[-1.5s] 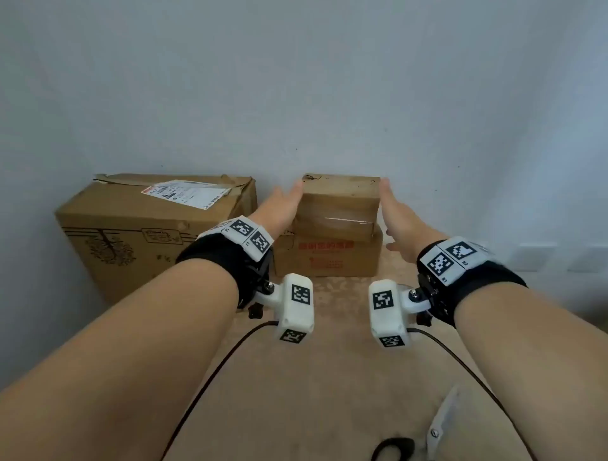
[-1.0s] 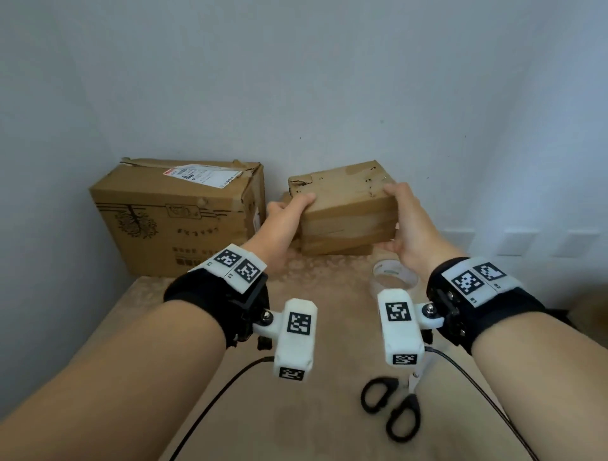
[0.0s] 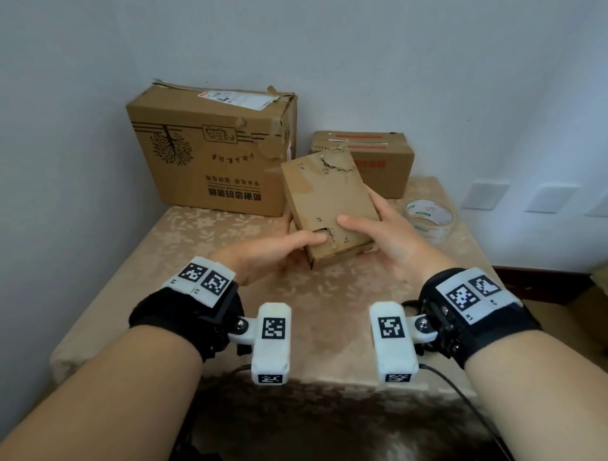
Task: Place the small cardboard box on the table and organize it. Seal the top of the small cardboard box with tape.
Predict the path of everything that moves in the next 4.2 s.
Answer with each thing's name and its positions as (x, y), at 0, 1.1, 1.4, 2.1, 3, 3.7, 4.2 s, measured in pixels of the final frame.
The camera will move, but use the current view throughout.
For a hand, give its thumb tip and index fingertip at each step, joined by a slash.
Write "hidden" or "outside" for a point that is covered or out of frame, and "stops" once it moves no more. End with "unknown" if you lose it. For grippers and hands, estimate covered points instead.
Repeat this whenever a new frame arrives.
small plain cardboard box: (330, 205) (318, 241) (316, 241) (304, 238) (299, 231) (299, 245) (299, 245)
roll of clear tape: (427, 221) (427, 221) (427, 221) (427, 221) (394, 222) (349, 192) (322, 214)
left hand: (331, 237)/(310, 210) (329, 233)/(312, 204) (331, 227)/(326, 205) (342, 235)/(338, 214) (346, 233)/(336, 200) (334, 173)/(334, 187) (325, 170)/(317, 194)
right hand: (336, 221)/(349, 184) (351, 216)/(346, 214) (353, 221)/(356, 230) (348, 213)/(348, 222) (404, 207)/(393, 202) (376, 160)/(358, 165) (339, 198)/(331, 200)

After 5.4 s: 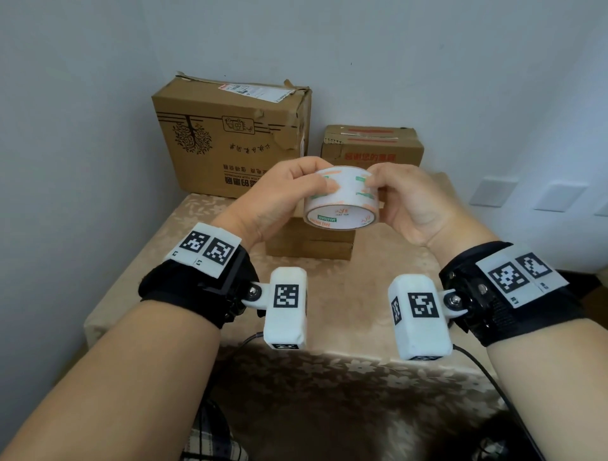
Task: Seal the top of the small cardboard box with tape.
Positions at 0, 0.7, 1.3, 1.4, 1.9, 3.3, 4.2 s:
roll of clear tape: (341, 198) (347, 194) (349, 200) (349, 201) (378, 176) (335, 227) (333, 231)
left hand: (335, 188)/(340, 185) (342, 166)/(342, 177) (344, 169)/(345, 181) (341, 169)/(351, 175) (345, 185)/(353, 185) (353, 183)/(338, 210) (342, 164)/(337, 220)
right hand: (363, 185)/(367, 186) (349, 161)/(342, 184) (349, 162)/(341, 171) (352, 163)/(347, 175) (399, 149)/(365, 163) (342, 211)/(336, 216) (333, 212)/(338, 220)

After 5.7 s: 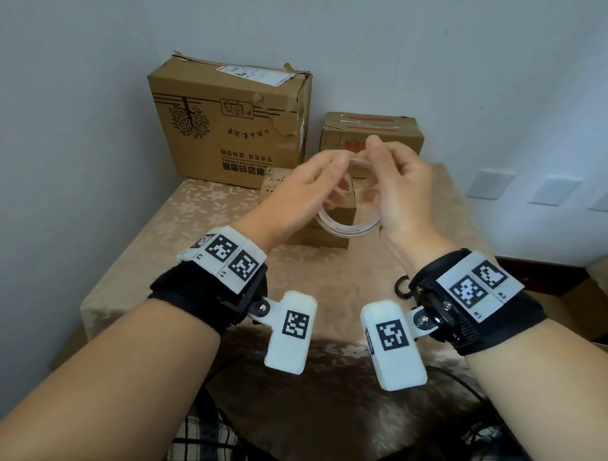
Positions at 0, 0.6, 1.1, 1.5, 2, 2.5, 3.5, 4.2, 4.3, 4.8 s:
roll of clear tape: (350, 198) (345, 211) (343, 212) (340, 211) (341, 191) (355, 156) (359, 169) (355, 174) stops
left hand: (342, 152)/(359, 163) (341, 167)/(341, 205) (341, 167)/(340, 204) (340, 167)/(339, 204) (325, 150)/(345, 155) (324, 151)/(333, 145) (321, 171)/(327, 170) (320, 183)/(316, 184) (318, 179)/(317, 178) (324, 169)/(325, 175)
right hand: (366, 141)/(356, 157) (373, 146)/(366, 160) (384, 145)/(374, 160) (386, 147)/(378, 159) (383, 136)/(369, 144) (358, 149)/(358, 174) (345, 167)/(355, 192) (334, 170)/(352, 194) stops

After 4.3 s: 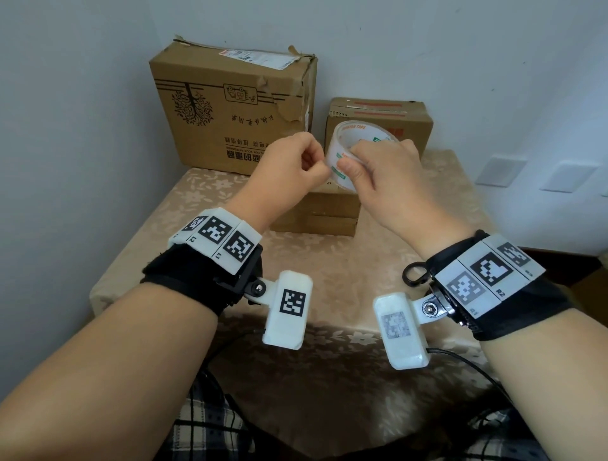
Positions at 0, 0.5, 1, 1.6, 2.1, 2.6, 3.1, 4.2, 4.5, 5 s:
roll of clear tape: (363, 157) (367, 158) (372, 163) (371, 165) (394, 185) (397, 196) (392, 202) (394, 202) (400, 199) (399, 207)
left hand: (324, 164)/(323, 163) (331, 154)/(332, 160) (334, 156)/(333, 161) (337, 159)/(340, 162) (342, 146)/(345, 152) (346, 143)/(336, 163) (327, 165)/(318, 183) (333, 170)/(308, 186) (334, 170)/(302, 180) (335, 175)/(308, 167)
right hand: (343, 153)/(361, 178) (345, 152)/(360, 180) (354, 151)/(364, 173) (337, 160)/(355, 165) (359, 154)/(366, 163) (361, 149)/(371, 172) (350, 168)/(362, 180) (342, 176)/(361, 185) (348, 174)/(362, 182) (351, 178)/(363, 187)

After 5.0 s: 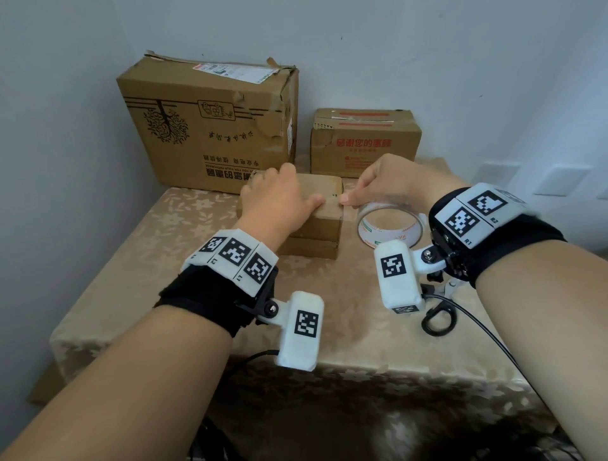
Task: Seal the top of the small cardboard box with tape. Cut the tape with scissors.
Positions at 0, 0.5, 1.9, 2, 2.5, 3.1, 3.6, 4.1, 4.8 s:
small plain cardboard box: (295, 215) (302, 214) (344, 204) (352, 199) (357, 196) (363, 195) (366, 203) (352, 207) (351, 211)
roll of clear tape: (389, 224) (395, 233) (375, 259) (367, 256) (357, 245) (360, 245) (321, 241) (308, 240) (308, 256)
black-handled scissors: (445, 293) (445, 293) (445, 293) (445, 293) (445, 293) (442, 310) (412, 199) (334, 169) (327, 177)
left hand: (320, 193)/(291, 184) (327, 219)/(339, 198) (351, 204)/(331, 222) (349, 208)/(339, 210) (339, 206)/(341, 187) (363, 214)/(352, 226) (337, 214)/(334, 221) (320, 205)/(316, 217) (315, 211)/(306, 220)
right hand: (336, 196)/(350, 205) (349, 196)/(361, 203) (364, 216)/(361, 240) (361, 216)/(354, 237) (411, 245)/(424, 259) (426, 283)/(434, 278) (411, 221)/(431, 190) (331, 197)/(346, 168) (325, 200)/(344, 178)

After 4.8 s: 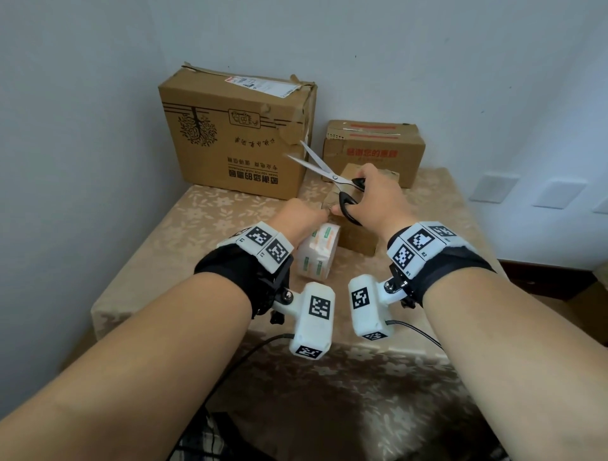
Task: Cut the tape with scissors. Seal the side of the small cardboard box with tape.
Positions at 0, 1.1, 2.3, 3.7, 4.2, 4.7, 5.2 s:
small plain cardboard box: (359, 211) (359, 208) (359, 208) (351, 202) (355, 198) (341, 201) (338, 199)
roll of clear tape: (318, 251) (319, 249) (310, 250) (279, 227) (310, 190) (307, 213) (329, 232)
black-handled scissors: (339, 180) (399, 233) (364, 231) (335, 272) stops
left hand: (327, 210)/(319, 217) (329, 217)/(330, 228) (313, 209)/(313, 223) (285, 194)/(285, 196) (310, 171)/(312, 169) (313, 178)/(318, 179) (346, 191)/(344, 194)
right hand: (336, 201)/(354, 182) (381, 246)/(409, 256) (346, 241)/(376, 251) (318, 214)/(316, 187) (338, 213)/(342, 193) (360, 204)/(364, 188) (342, 190)/(341, 194)

